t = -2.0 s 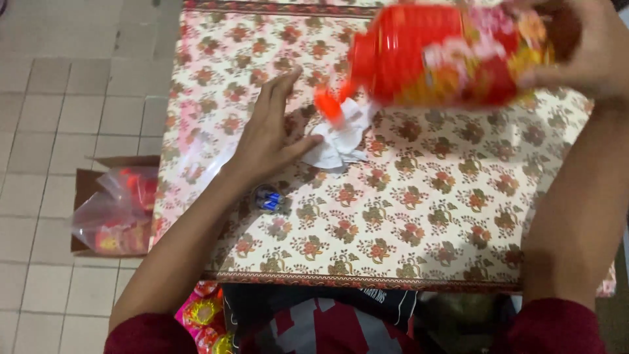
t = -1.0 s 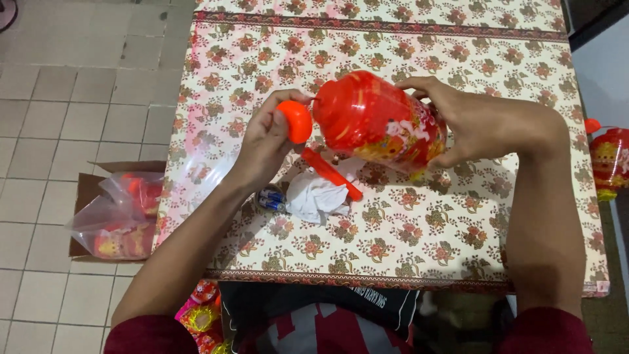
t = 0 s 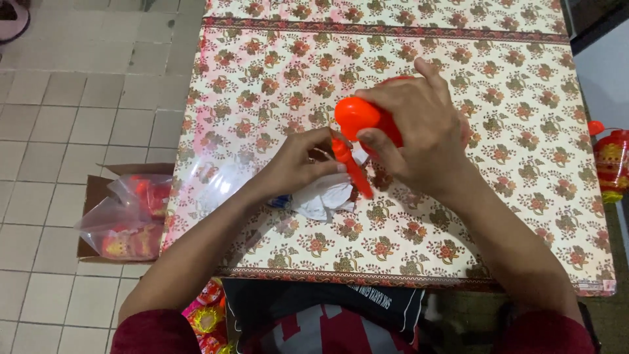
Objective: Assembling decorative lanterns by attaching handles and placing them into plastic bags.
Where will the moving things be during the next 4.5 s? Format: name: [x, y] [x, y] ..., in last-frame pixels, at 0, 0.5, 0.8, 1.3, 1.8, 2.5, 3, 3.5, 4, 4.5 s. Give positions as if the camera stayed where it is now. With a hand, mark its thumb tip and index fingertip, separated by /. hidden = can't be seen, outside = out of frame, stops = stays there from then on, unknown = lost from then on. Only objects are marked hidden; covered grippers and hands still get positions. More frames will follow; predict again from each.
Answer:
red decorated plastic lantern: [418, 116] [458, 130] [474, 145] stops
orange lantern handle stick: [352, 167] [336, 132] [348, 162] [348, 159] [344, 157] [345, 144] [344, 150] [334, 159] [326, 163] [322, 141]
left hand: [343, 163]/[344, 149] [327, 138]/[335, 125] [343, 170]/[351, 151] [344, 171]/[348, 156] [347, 185]/[343, 156] [343, 167]/[339, 156] [341, 166]/[339, 169] [336, 163]/[334, 175] [339, 187]/[338, 177] [326, 167]/[329, 142]
right hand: [362, 135]/[367, 97] [356, 153]/[366, 135] [355, 167]/[360, 141] [348, 176]/[351, 158] [351, 181]/[355, 158] [348, 170]/[350, 161] [348, 172]/[343, 170] [344, 182]/[343, 168] [350, 182]/[347, 180] [345, 168]/[347, 166]

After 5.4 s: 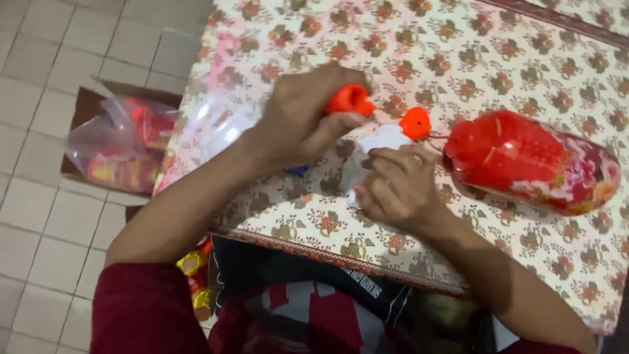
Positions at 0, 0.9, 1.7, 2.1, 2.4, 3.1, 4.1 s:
orange lantern handle stick: [344, 99] [372, 126] [342, 110] [365, 118] [374, 121] [356, 129] [356, 99]
blue and white battery: [353, 198] [408, 143] hidden hidden hidden hidden hidden
blue and white battery: [296, 170] [296, 170] [296, 170] [346, 164] [405, 133] [362, 136] [369, 101]
left hand: [353, 120]/[368, 99] [386, 147]/[389, 117] [363, 118]/[352, 130] [381, 133]/[388, 109] [379, 130]/[395, 104] [374, 163]/[371, 127] [360, 104]/[359, 103]
right hand: [358, 185]/[371, 188] [424, 158]/[424, 144] [311, 195]/[300, 186] [361, 172]/[351, 158] [414, 154]/[423, 142] [401, 152]/[408, 121] [369, 104]/[367, 84]

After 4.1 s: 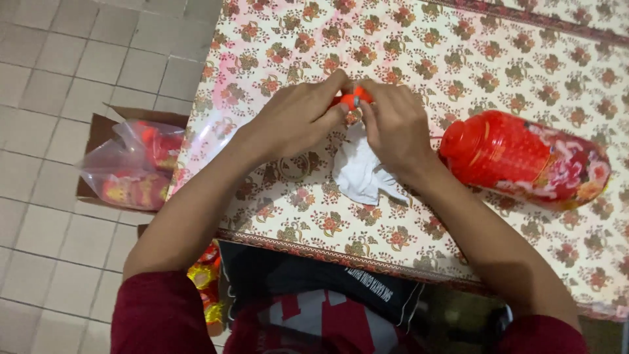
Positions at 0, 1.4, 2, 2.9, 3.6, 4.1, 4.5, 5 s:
red decorated plastic lantern: [526, 159] [526, 159] [526, 159] [526, 159] [526, 159] [526, 159] [440, 110] [392, 90]
orange lantern handle stick: [344, 100] [357, 112] [353, 112] [349, 110] [354, 112] [340, 75] [317, 44] [334, 59]
left hand: [346, 104]/[347, 104] [351, 124]/[351, 96] [355, 126]/[347, 100] [344, 120]/[343, 102] [347, 122]/[342, 104] [332, 85]/[329, 73] [307, 46]/[327, 42] [323, 66]/[341, 63]
right hand: [357, 104]/[354, 87] [381, 122]/[376, 102] [378, 126]/[375, 104] [372, 124]/[375, 105] [378, 123]/[379, 104] [396, 144]/[404, 69] [419, 142]/[441, 44] [418, 102]/[426, 38]

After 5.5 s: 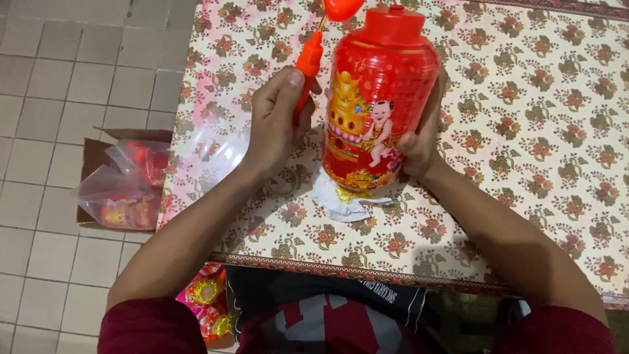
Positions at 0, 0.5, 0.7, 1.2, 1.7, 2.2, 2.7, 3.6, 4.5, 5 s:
red decorated plastic lantern: [378, 103] [382, 105] [384, 101] [411, 87] [440, 89] stops
orange lantern handle stick: [306, 74] [306, 76] [314, 76] [312, 106] [330, 120] [336, 124] [334, 132] [330, 135] [330, 137] [324, 134]
left hand: [293, 76]/[316, 92] [298, 81]/[311, 96] [304, 91]/[320, 83] [310, 112]/[307, 101] [336, 127]/[334, 107] [339, 135]/[334, 118] [339, 142]/[326, 131] [328, 143]/[331, 128] [337, 152]/[330, 141] [332, 146]/[331, 133]
right hand: [404, 136]/[421, 54] [403, 137]/[423, 54] [406, 131]/[422, 44] [379, 132]/[400, 35] [347, 135]/[347, 103] [344, 142]/[355, 113] [349, 153]/[364, 123] [349, 145]/[356, 119] [339, 151]/[346, 137] [344, 144]/[351, 129]

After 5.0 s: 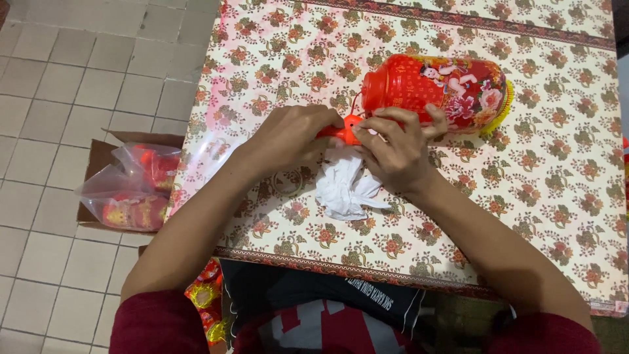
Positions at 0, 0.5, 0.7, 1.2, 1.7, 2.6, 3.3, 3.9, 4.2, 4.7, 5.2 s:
orange lantern handle stick: [330, 133] [330, 140] [320, 133] [326, 126] [299, 80] [295, 101] [294, 92] [294, 86] [320, 130] [313, 125] [322, 129]
blue and white battery: hidden hidden [332, 133] [343, 129] [354, 125] [285, 186] stops
left hand: [337, 145]/[336, 134] [341, 155]/[336, 142] [333, 137]/[332, 135] [341, 132]/[344, 133] [290, 85]/[305, 94] [311, 125]/[309, 132] unknown
right hand: [350, 141]/[356, 128] [348, 144]/[349, 140] [353, 140]/[356, 133] [344, 148]/[353, 123] [362, 137]/[369, 132] [343, 138]/[322, 130] [305, 181]/[296, 166] [352, 169]/[339, 159] [356, 150]/[348, 139] [353, 130]/[350, 117] [352, 129]/[347, 117]

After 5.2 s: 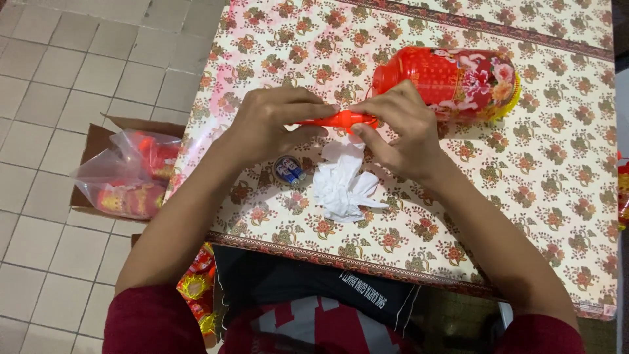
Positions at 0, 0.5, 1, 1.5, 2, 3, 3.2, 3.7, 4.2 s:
red decorated plastic lantern: [449, 85] [449, 85] [449, 85] [449, 85] [449, 85] [432, 93] [436, 74] [412, 101] [356, 83]
orange lantern handle stick: [326, 120] [327, 120] [330, 121] [331, 114] [336, 120] [325, 80] [310, 63] [292, 56] [292, 74]
left hand: [322, 130]/[330, 116] [329, 120]/[334, 111] [330, 128]/[334, 108] [336, 124]/[320, 108] [337, 130]/[328, 111] [321, 95]/[319, 77] [310, 82]/[311, 68] [289, 65]/[305, 72] [334, 116]/[316, 74]
right hand: [356, 122]/[352, 109] [359, 119]/[360, 105] [358, 121]/[361, 111] [370, 115]/[373, 105] [375, 115]/[379, 105] [409, 142]/[424, 43] [436, 127]/[448, 33] [399, 117]/[438, 57] [407, 92]/[392, 67]

